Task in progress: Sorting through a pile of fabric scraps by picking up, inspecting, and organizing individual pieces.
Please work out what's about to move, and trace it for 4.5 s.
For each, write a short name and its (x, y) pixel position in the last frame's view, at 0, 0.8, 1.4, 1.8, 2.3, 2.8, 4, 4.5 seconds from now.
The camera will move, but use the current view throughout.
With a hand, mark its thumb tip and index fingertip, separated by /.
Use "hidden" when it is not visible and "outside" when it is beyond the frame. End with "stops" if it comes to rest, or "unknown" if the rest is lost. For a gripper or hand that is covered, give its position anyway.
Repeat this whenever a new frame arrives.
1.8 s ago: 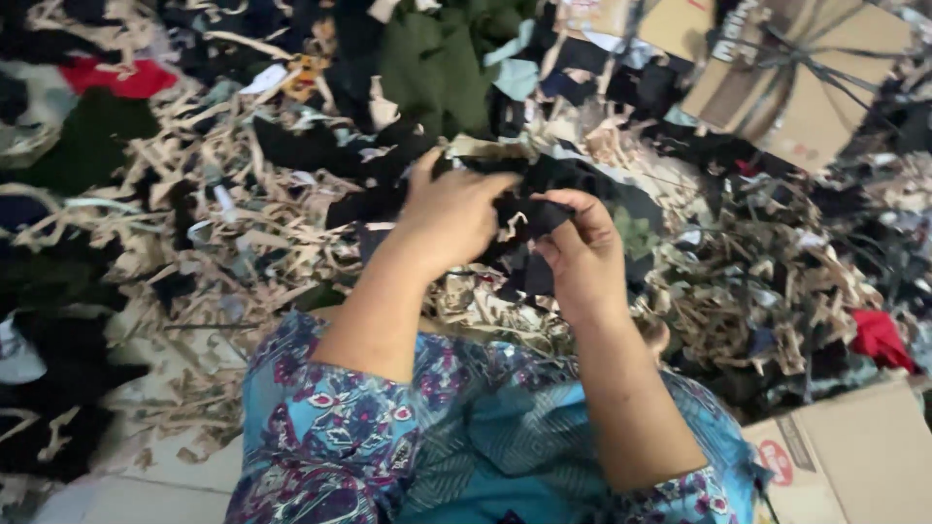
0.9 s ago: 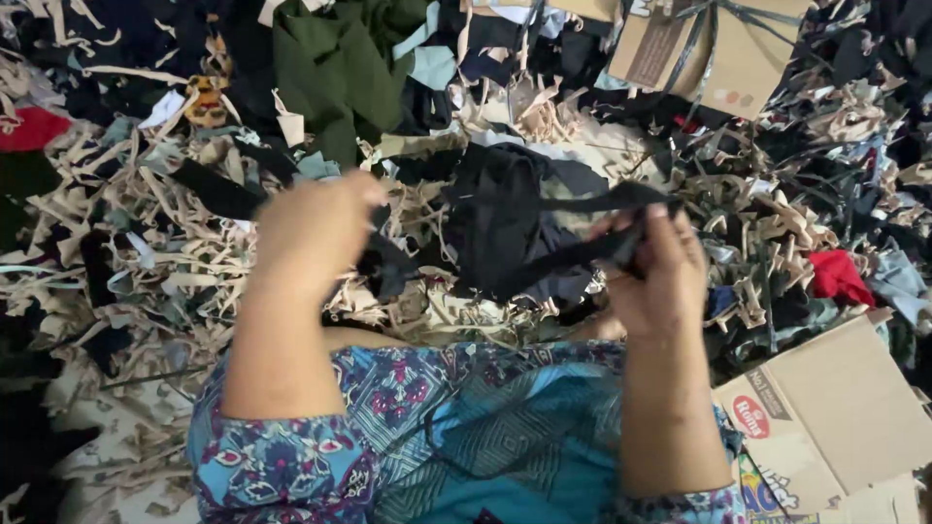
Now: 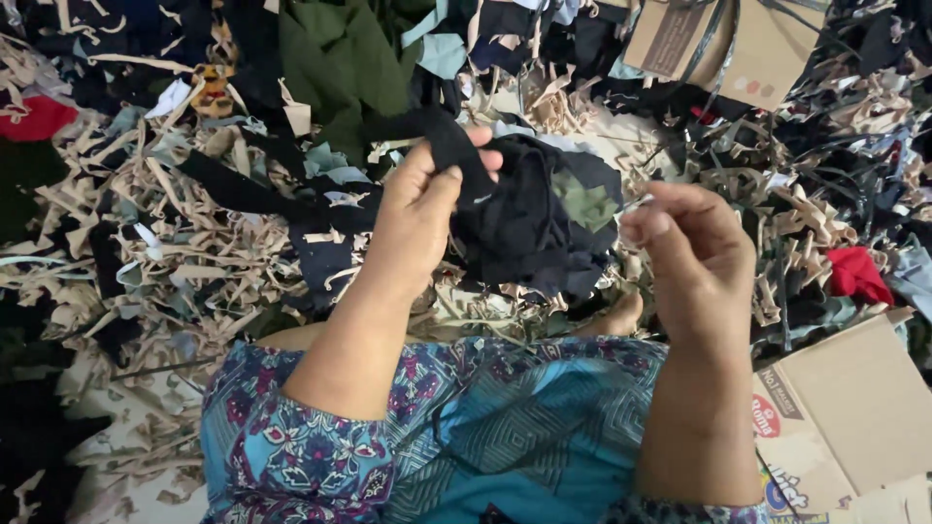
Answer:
black fabric strip: (454, 153) (556, 212) (558, 223) (562, 228) (544, 216) (586, 243) (560, 216) (589, 165)
left hand: (458, 170)/(483, 132) (571, 233)/(546, 210) (550, 219)/(545, 229) (556, 218)/(551, 226) (556, 212)/(554, 209) (516, 226)/(537, 212) (539, 190)/(550, 176) (545, 238)/(542, 182)
right hand: (653, 216)/(654, 188) (552, 231)/(567, 232) (574, 226)/(580, 215) (579, 222)/(582, 214) (571, 220)/(572, 215) (656, 217)/(659, 203) (602, 211)/(608, 189) (656, 130)/(667, 123)

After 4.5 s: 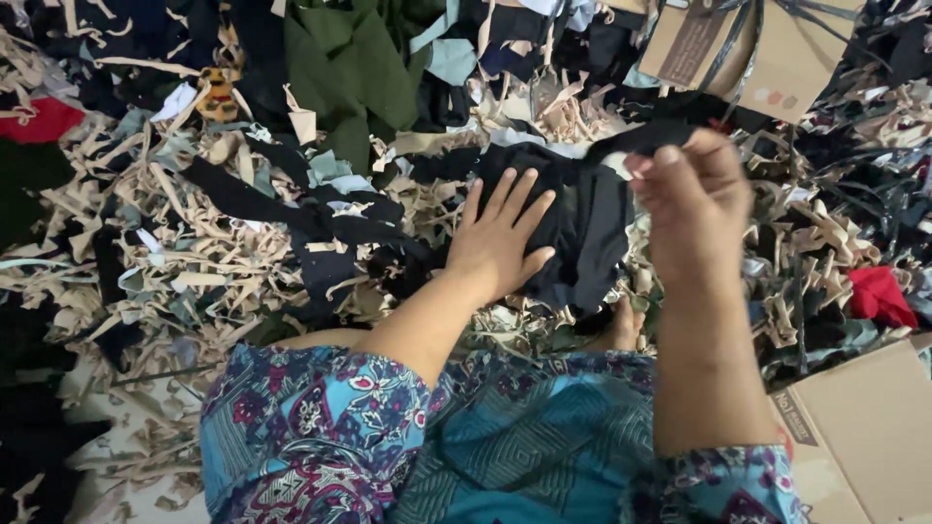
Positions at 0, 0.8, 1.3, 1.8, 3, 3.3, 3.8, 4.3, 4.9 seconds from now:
black fabric strip: (597, 182) (537, 206) (528, 249) (528, 249) (528, 249) hidden hidden hidden hidden
long wide black fabric strip: (269, 207) (269, 207) (358, 234) (299, 181) (531, 237) (655, 290) (629, 235) (573, 231) (547, 239)
left hand: (550, 253)/(548, 195) (544, 236)/(544, 187) (345, 210)/(352, 192) (288, 170)/(309, 157) (344, 158)/(359, 140) (527, 268)/(525, 253) (499, 222)/(504, 199) (462, 219)/(466, 198) (456, 233)/(470, 210)
right hand: (668, 149)/(680, 141) (540, 217)/(548, 179) (402, 247)/(407, 234) (477, 159)/(468, 162) (784, 270)/(725, 176) outside (761, 214)/(722, 160) (676, 235)/(646, 204) (631, 262)/(638, 240)

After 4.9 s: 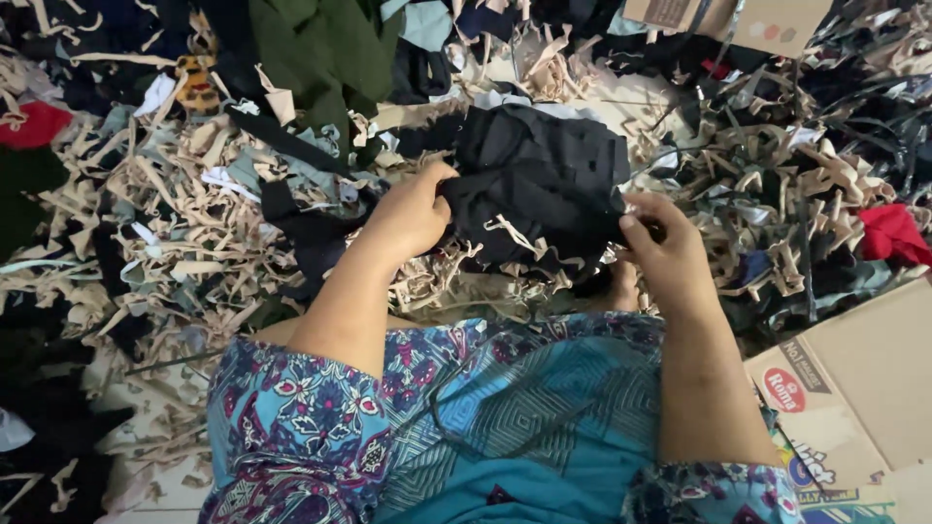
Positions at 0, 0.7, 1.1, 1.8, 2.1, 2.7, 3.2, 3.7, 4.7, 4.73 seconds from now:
long wide black fabric strip: (532, 201) (570, 205) (555, 197) (533, 225) (533, 225) (533, 225) (533, 225) (533, 225) hidden hidden
light blue-gray fabric scrap: (357, 240) (357, 240) (357, 240) (378, 231) (391, 251) (368, 270) (540, 337) (575, 329) (495, 184) (489, 188)
left hand: (441, 203)/(455, 179) (518, 204)/(516, 197) (510, 209)/(536, 162) (446, 256)/(427, 196) (425, 332)/(407, 304) (327, 274)/(332, 270) (360, 284)/(386, 265) (541, 321)/(536, 299) (467, 255)/(470, 202) (471, 259)/(470, 205)
right hand: (625, 219)/(631, 196) (651, 204)/(648, 186) (599, 207)/(597, 167) (531, 200)/(542, 161) (534, 202)/(545, 161) (389, 237)/(392, 229) (581, 232)/(548, 219) (603, 284)/(601, 280) (507, 198)/(496, 155) (500, 198)/(490, 155)

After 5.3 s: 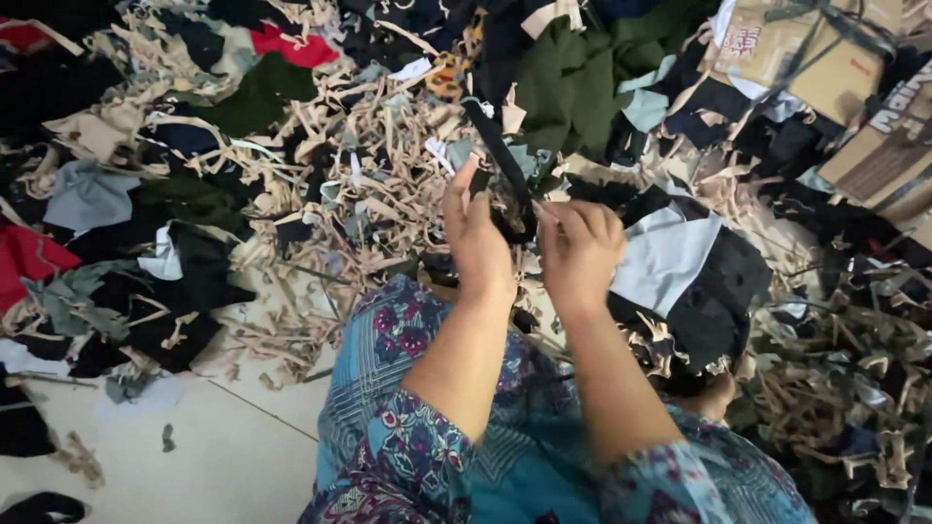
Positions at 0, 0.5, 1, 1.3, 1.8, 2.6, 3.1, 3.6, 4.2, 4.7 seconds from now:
narrow black fabric strip: (502, 160) (491, 154) (499, 141) (529, 198) (562, 192) outside outside outside (713, 283) (713, 283)
left hand: (482, 197)/(474, 160) (491, 205)/(496, 180) (483, 197)/(492, 176) (470, 181)/(537, 164) (585, 208)/(608, 173) (643, 269)/(649, 280) (700, 322)/(689, 335) (804, 304)/(774, 228) (683, 254)/(723, 237) (710, 294)/(735, 245)
right hand: (538, 216)/(545, 208) (656, 170)/(648, 174) (525, 142)/(527, 136) (586, 223)/(576, 217) (654, 328)/(629, 296) outside outside outside (782, 359)/(774, 333) (729, 292)/(761, 255)

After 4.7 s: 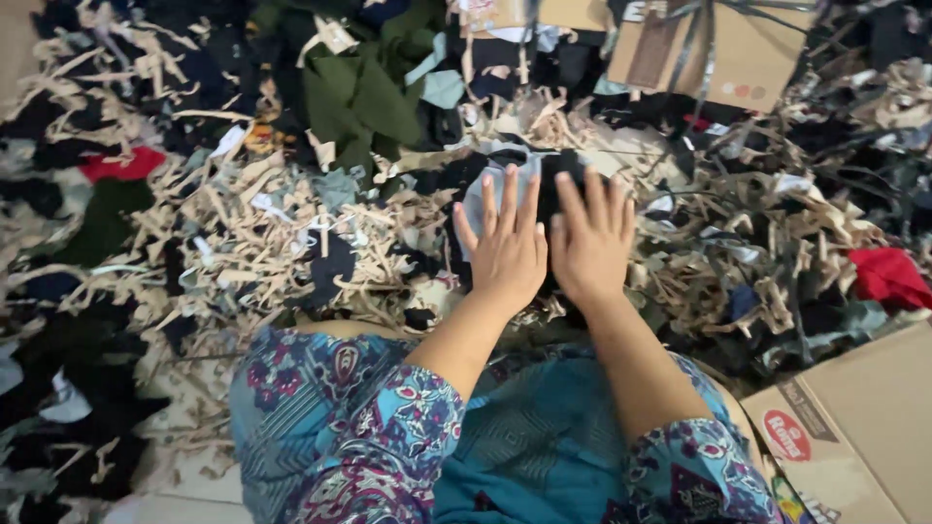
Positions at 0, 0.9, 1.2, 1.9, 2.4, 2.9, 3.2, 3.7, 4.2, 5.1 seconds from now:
navy fabric scrap: (329, 266) (324, 255) (328, 227) (537, 148) (521, 156) (490, 181) stops
olive green cloth: (364, 99) (364, 99) (364, 99) (364, 99) (364, 99) (364, 99) (357, 117) (309, 116) (259, 109) (259, 109)
clump of beige fabric trimmings: hidden hidden hidden hidden hidden (321, 228) (303, 236) (250, 218) (234, 232) (222, 234)
left hand: (537, 229)/(534, 178) (319, 254)/(309, 262) (308, 218)/(311, 225) (504, 165)/(518, 142) (521, 210)/(524, 169) (455, 218)/(444, 171) (314, 235)/(319, 211) (229, 242)/(198, 210) (337, 202)/(339, 183) (310, 196)/(313, 167)
right hand: (559, 220)/(560, 177) (408, 275)/(391, 258) (428, 244)/(418, 229) (609, 158)/(612, 148) (561, 195)/(563, 158) (527, 219)/(530, 179) (447, 247)/(428, 222) (319, 253)/(322, 211) (387, 226)/(382, 213) (355, 212)/(360, 201)

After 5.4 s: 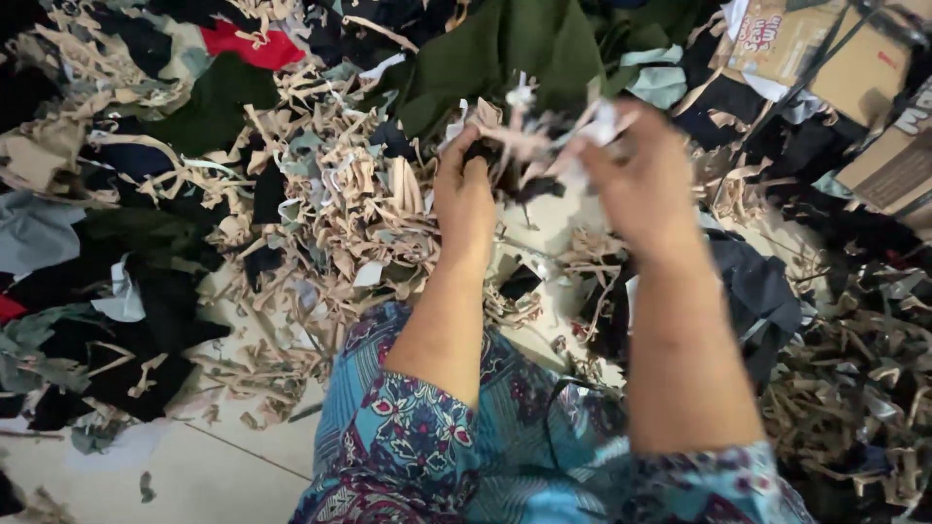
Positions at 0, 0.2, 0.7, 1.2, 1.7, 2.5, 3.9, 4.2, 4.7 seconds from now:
tangle of beige and white scraps: (553, 138) (605, 112) (711, 78) (554, 212) hidden hidden hidden hidden hidden
tapered black fabric piece: (502, 167) (511, 153) (543, 99) (478, 139) (620, 149) (743, 292) (757, 285) (769, 274) (761, 272)
left hand: (473, 161)/(473, 131) (463, 155)/(475, 134) (487, 152)/(513, 149) (458, 148)/(449, 119) (517, 184)/(527, 147) (666, 270)/(706, 244) (682, 268)/(688, 251) (701, 258)/(732, 245) (692, 251)/(711, 243)
right hand: (576, 143)/(590, 118) (626, 88)/(660, 79) (813, 77)/(853, 54) (581, 207)/(586, 171) (718, 112)/(726, 106) (868, 307)/(834, 280) (829, 328)/(844, 308) (827, 324)/(840, 308) (816, 351)/(818, 311)

